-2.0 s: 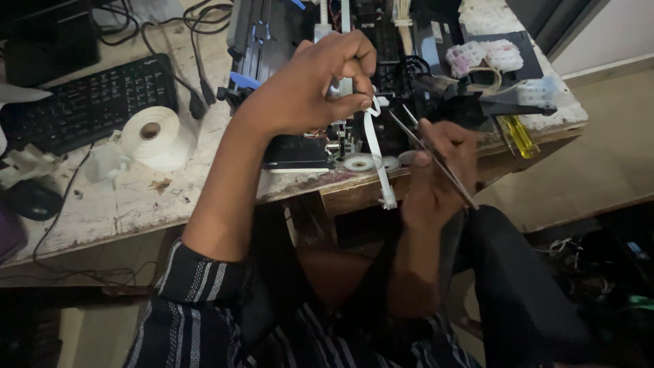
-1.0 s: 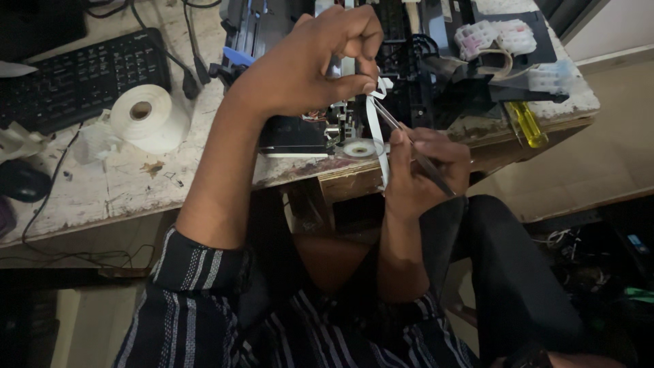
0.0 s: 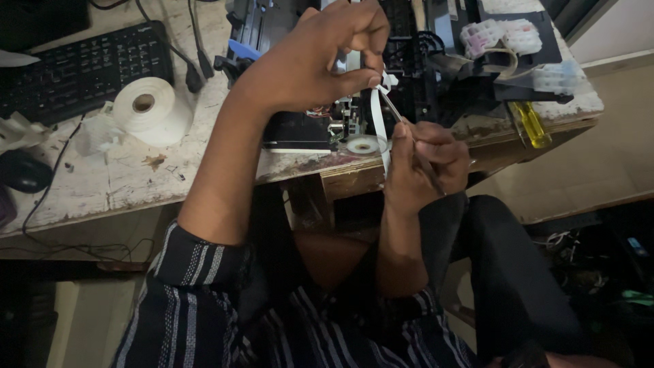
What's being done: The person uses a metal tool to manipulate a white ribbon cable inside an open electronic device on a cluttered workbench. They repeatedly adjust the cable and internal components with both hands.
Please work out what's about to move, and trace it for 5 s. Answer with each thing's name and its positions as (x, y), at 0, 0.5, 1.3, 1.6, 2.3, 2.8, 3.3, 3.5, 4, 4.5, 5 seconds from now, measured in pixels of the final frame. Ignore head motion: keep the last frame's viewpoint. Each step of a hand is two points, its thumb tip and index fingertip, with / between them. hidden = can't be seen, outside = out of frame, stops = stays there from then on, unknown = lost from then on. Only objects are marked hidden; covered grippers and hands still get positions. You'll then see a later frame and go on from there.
metal tweezers: (414, 144) (395, 152) (385, 137) (385, 136) (386, 141) (398, 140) (401, 142) (403, 143) (409, 144) (407, 143) (399, 145)
white ribbon cable: (378, 123) (376, 112) (381, 93) (382, 92) (382, 98) (381, 103) (380, 111) (379, 112) (382, 118) (379, 117) (381, 111)
left hand: (380, 77)/(377, 46) (366, 51)/(375, 20) (359, 46)/(373, 22) (364, 63)/(370, 42) (366, 116)/(374, 77) (360, 117)/(366, 65) (358, 119)/(364, 69) (359, 114)/(364, 72) (363, 97)/(366, 84) (360, 99)/(371, 88) (366, 99)/(373, 79)
right hand: (403, 127)/(426, 146) (379, 125)/(387, 138) (373, 109)/(382, 138) (373, 110)/(385, 138) (369, 119)/(383, 138) (379, 120)/(400, 147) (383, 117)/(395, 142) (390, 117)/(402, 148) (397, 122)/(411, 148) (391, 120)/(407, 150) (386, 118)/(393, 140)

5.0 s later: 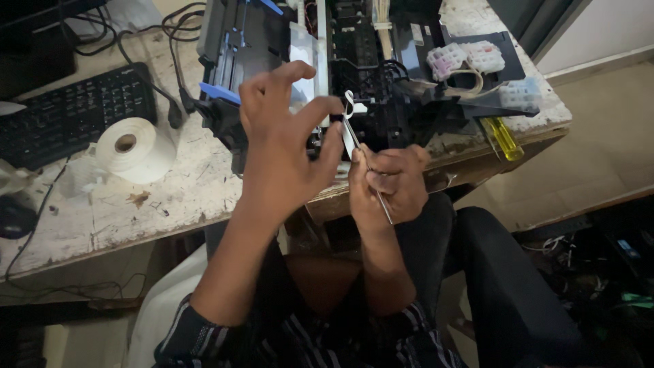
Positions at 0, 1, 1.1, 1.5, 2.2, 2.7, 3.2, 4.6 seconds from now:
metal tweezers: (369, 172) (354, 164) (353, 162) (352, 161) (354, 160) (353, 159) (353, 160) (378, 146)
white ribbon cable: (348, 140) (348, 125) (347, 124) (348, 122) (348, 122) (348, 123) (348, 122) (351, 146)
left hand: (334, 130)/(338, 111) (319, 150)/(322, 94) (319, 151)/(322, 95) (321, 154)/(324, 94) (319, 155)/(324, 98) (321, 153)/(324, 99) (321, 154)/(324, 103) (320, 148)/(314, 99)
right hand: (356, 146)/(362, 168) (340, 142)/(353, 170) (339, 143)/(351, 169) (339, 139)/(351, 165) (338, 141)/(350, 158) (338, 141)/(350, 160) (338, 138)/(350, 160) (362, 142)/(381, 131)

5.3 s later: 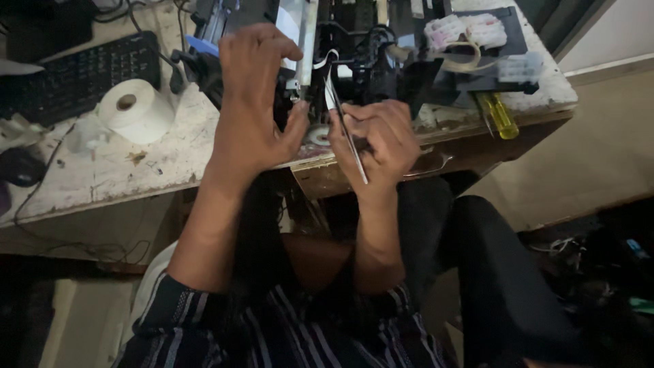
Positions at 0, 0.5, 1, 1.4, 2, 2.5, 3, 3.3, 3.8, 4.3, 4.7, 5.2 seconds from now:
metal tweezers: (346, 132) (333, 121) (331, 121) stops
white ribbon cable: (330, 97) (329, 84) (330, 85) (330, 87) stops
left hand: (300, 112)/(291, 63) (292, 119)/(289, 65) (292, 123)/(291, 70) (293, 125)/(291, 74) (295, 125)/(292, 74) (294, 126)/(292, 74) (296, 126)/(293, 77) stops
right hand: (334, 117)/(348, 125) (320, 100)/(332, 111) (316, 99)/(327, 109) (318, 102)/(328, 111) (317, 102)/(327, 113) (317, 104)/(329, 112) (314, 105)/(328, 114) (317, 103)/(329, 118) (317, 103)/(329, 119) (319, 107)/(331, 118) (317, 107)/(329, 115) (319, 101)/(330, 119)

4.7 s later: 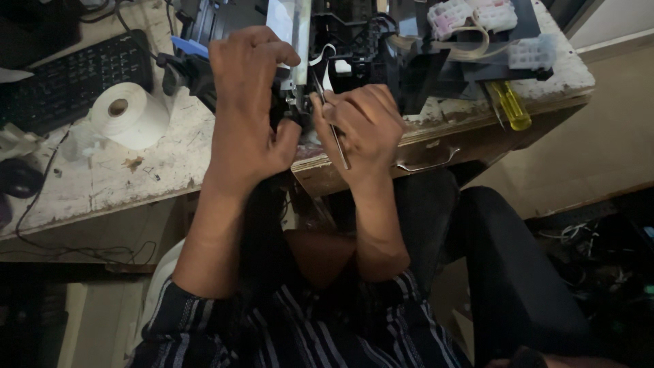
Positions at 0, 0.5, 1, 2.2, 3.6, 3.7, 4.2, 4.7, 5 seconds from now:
metal tweezers: (330, 122) (329, 121) (344, 122) (382, 151) (339, 116) (337, 117) (332, 117) stops
white ribbon cable: (328, 82) (329, 81) (330, 84) (328, 104) (329, 80) stops
left hand: (294, 124)/(287, 69) (295, 124)/(290, 71) (301, 117)/(287, 69) (326, 129)/(322, 115) (281, 88)/(269, 32) (281, 88)/(271, 33) (278, 87)/(274, 36) (279, 88)/(276, 38) (283, 89)/(277, 40)
right hand: (313, 100)/(326, 109) (316, 94)/(329, 113) (324, 105)/(341, 111) (342, 137)/(349, 129) (318, 94)/(333, 109) stops

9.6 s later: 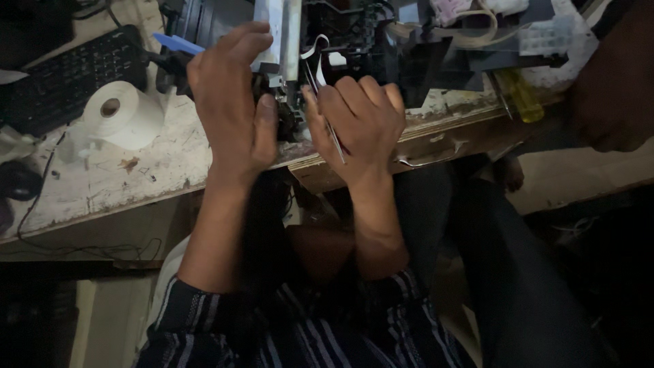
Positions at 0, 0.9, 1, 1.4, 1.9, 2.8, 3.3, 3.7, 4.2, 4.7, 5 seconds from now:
metal tweezers: (325, 117) (327, 121) (330, 120) (369, 116) (404, 118) (404, 100) (375, 105) (379, 104) (384, 102) (332, 114) (330, 104)
white ribbon cable: (320, 75) (322, 79) (321, 79) (326, 105) (336, 101) (330, 102) (334, 101) (333, 97) (328, 95) (315, 63) (318, 63)
left hand: (269, 90)/(266, 39) (272, 94)/(269, 44) (270, 92)/(266, 44) (287, 93)/(271, 50) (322, 91)/(312, 45) (346, 100)/(303, 43) (348, 109)/(311, 57) (348, 109)/(311, 60) (309, 74)/(301, 41) (302, 13)/outside (282, 6)/outside
right hand: (308, 94)/(323, 104) (310, 94)/(323, 108) (309, 97)/(327, 110) (343, 101)/(359, 63) (375, 95)/(396, 80) (385, 86)/(408, 86) (350, 88)/(374, 91) (354, 85)/(368, 86) (356, 87)/(383, 87) (308, 84)/(320, 101) (307, 81)/(319, 99)

